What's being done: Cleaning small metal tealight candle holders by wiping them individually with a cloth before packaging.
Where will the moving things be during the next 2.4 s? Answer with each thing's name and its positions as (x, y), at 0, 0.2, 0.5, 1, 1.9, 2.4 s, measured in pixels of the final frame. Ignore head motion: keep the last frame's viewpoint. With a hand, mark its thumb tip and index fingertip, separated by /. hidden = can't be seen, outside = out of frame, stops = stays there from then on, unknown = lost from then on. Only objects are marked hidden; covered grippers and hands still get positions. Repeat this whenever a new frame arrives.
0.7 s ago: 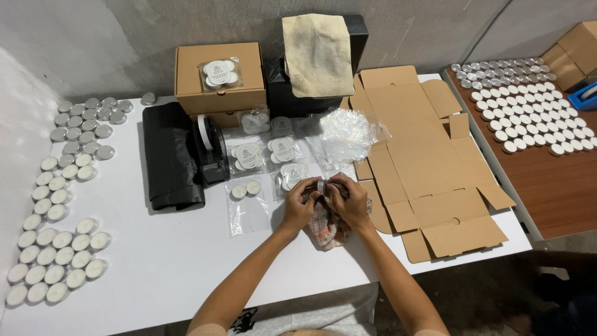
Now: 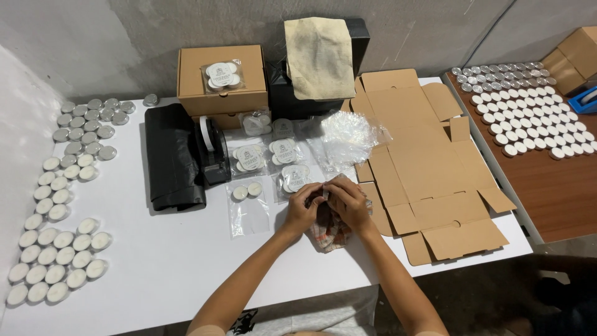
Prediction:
right hand: (333, 186)/(323, 186) (330, 192)/(323, 190) (325, 198)/(322, 200) (326, 198)/(325, 200) (330, 187)/(327, 186) (326, 194)/(322, 196)

